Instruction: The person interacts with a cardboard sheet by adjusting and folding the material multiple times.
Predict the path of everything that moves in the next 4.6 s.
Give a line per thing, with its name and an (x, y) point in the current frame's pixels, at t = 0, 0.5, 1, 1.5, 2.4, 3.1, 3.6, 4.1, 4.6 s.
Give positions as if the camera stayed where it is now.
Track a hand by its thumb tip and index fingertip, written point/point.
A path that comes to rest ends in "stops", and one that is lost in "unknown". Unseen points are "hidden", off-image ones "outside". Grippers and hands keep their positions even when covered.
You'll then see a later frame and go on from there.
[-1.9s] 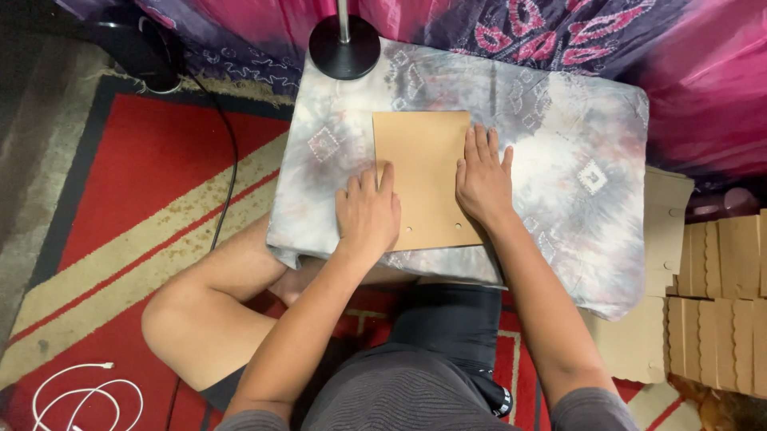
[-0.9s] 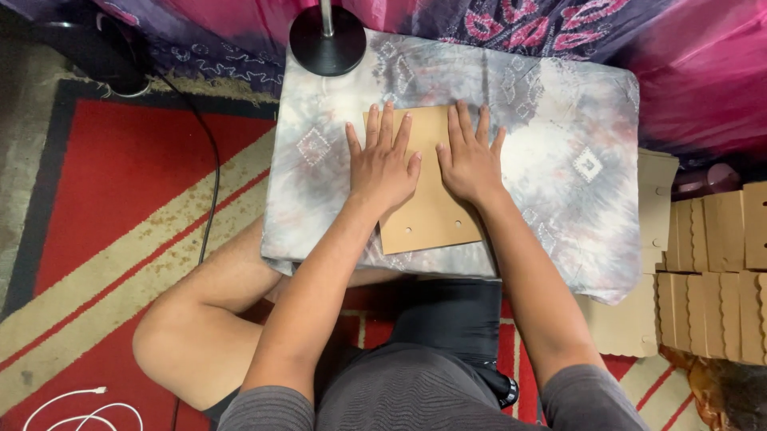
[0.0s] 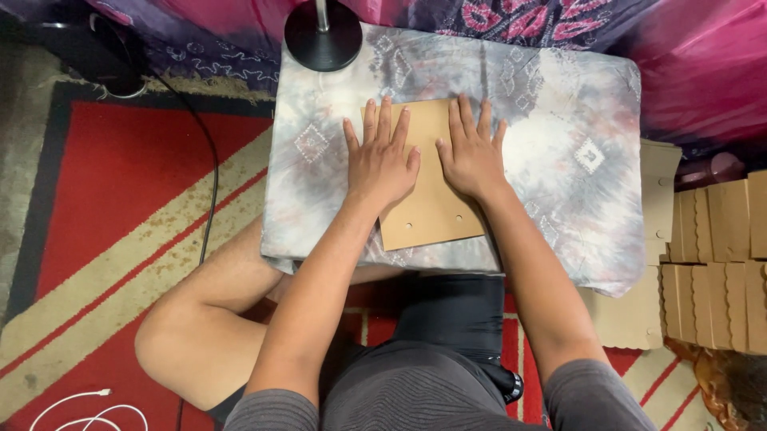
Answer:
right hand: (440, 142)/(452, 103) (447, 221)/(457, 180) (432, 123)/(443, 86) (450, 207)/(458, 169) (450, 193)/(457, 155) (454, 220)/(461, 181) (434, 130)/(445, 93) (449, 199)/(457, 161) (438, 163)/(449, 126)

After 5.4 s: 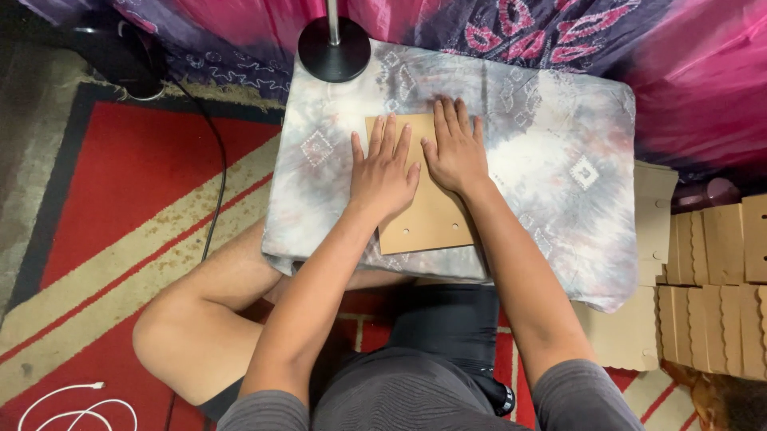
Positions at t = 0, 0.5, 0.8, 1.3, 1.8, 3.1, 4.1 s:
left hand: (418, 167)/(408, 129) (412, 187)/(407, 151) (401, 141)/(389, 103) (406, 222)/(399, 181) (398, 150)/(385, 112) (402, 228)/(394, 185) (404, 234)/(405, 192)

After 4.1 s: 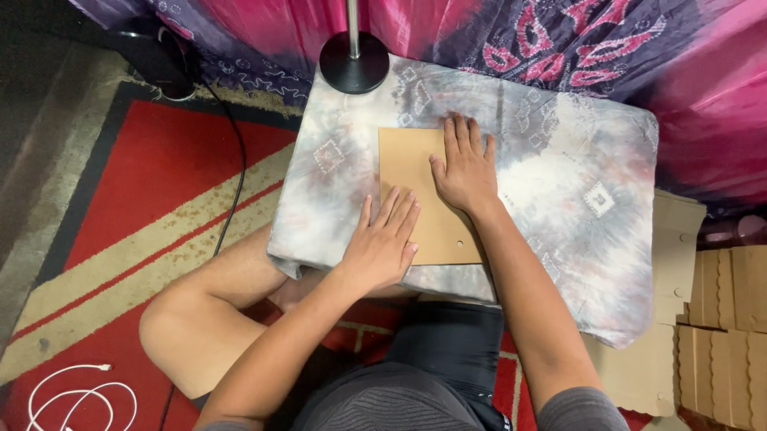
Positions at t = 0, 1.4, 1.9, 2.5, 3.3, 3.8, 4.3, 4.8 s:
brown cardboard box blank: (430, 195) (431, 196) (428, 196) (428, 198) (433, 199) (449, 205) stops
left hand: (414, 248)/(418, 205) (408, 147)/(408, 113) (423, 243)/(427, 202) (421, 212)/(415, 169) (420, 162)/(408, 129) (400, 208)/(389, 178) (421, 201)/(411, 164) (422, 202)/(411, 163)
right hand: (432, 156)/(448, 120) (433, 156)/(449, 120) (430, 157)/(445, 121) (431, 158)/(446, 121) (444, 177)/(447, 152) (471, 240)/(480, 207) (475, 225)/(480, 185) (476, 198)/(489, 164)

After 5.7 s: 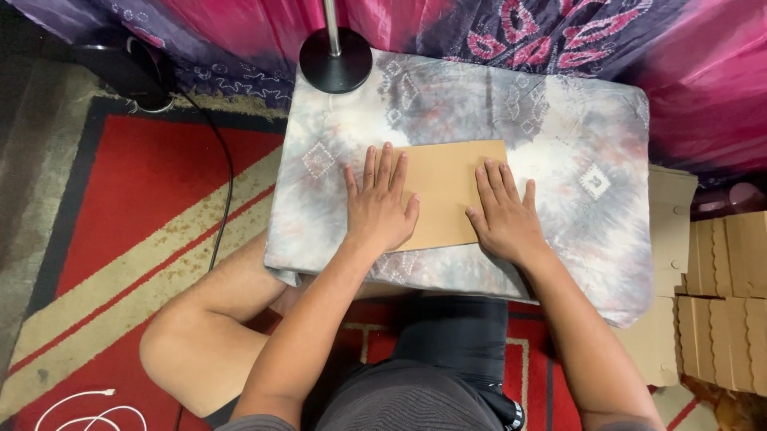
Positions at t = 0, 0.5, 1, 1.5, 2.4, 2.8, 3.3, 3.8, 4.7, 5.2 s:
left hand: (416, 199)/(403, 158) (416, 199)/(405, 157) (418, 199)/(406, 157) (416, 197)/(404, 155) (416, 197)/(404, 155) (414, 197)/(401, 154) (414, 197)/(402, 155) (411, 196)/(399, 155) (410, 221)/(412, 184) (423, 218)/(425, 177)
right hand: (469, 208)/(479, 172) (469, 182)/(483, 147) (467, 168)/(477, 133) (471, 218)/(480, 181) (466, 212)/(474, 177) (451, 162)/(459, 127) (454, 199)/(455, 163) (452, 205)/(456, 167) (436, 157)/(436, 124) (438, 161)/(434, 126)

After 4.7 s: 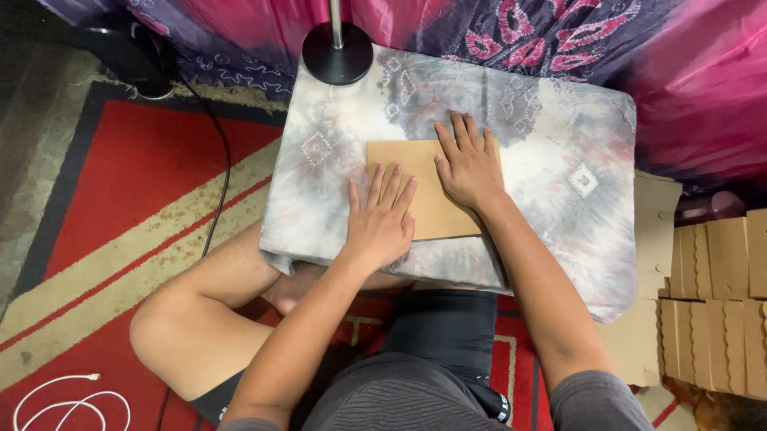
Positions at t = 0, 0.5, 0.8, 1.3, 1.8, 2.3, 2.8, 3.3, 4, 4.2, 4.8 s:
brown cardboard box blank: (434, 189) (434, 191) (434, 189) (433, 190) (431, 191) (430, 192) (421, 201) stops
left hand: (409, 216)/(413, 181) (423, 214)/(426, 174) (417, 181)/(409, 147) (422, 221)/(417, 181) (409, 176)/(404, 139) (407, 186)/(402, 144) (405, 234)/(404, 194) (404, 190)/(400, 152) (403, 186)/(397, 146) (408, 230)/(407, 189) (406, 210)/(405, 170)
right hand: (437, 156)/(438, 124) (438, 159)/(435, 126) (442, 160)/(436, 126) (440, 159)/(434, 125) (438, 160)/(432, 127) (436, 161)/(430, 127) (427, 169)/(424, 137) stops

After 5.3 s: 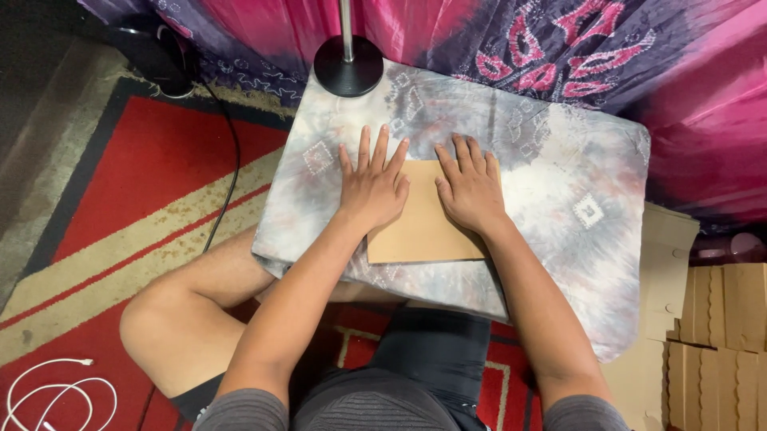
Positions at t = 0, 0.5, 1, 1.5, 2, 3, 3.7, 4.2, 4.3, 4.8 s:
brown cardboard box blank: (433, 211) (432, 210) (433, 211) (432, 211) (432, 211) (515, 222) (502, 247) (425, 228) (421, 215) (443, 206)
left hand: (405, 181)/(405, 143) (410, 214)/(417, 177) (422, 247)/(427, 207) (401, 176)/(399, 140) (408, 256)/(411, 218) (442, 335)/(451, 298) (427, 288)/(437, 279) (362, 287)/(363, 262) (395, 333)/(395, 294) (344, 250)/(357, 246)
right hand: (438, 177)/(438, 147) (438, 177)/(438, 147) (439, 179)/(439, 148) (439, 178)/(439, 147) (440, 179)/(436, 154) (585, 302)/(560, 275) (558, 346)/(585, 296) (570, 181)/(587, 148) (550, 159)/(561, 137) (618, 208)/(613, 207)

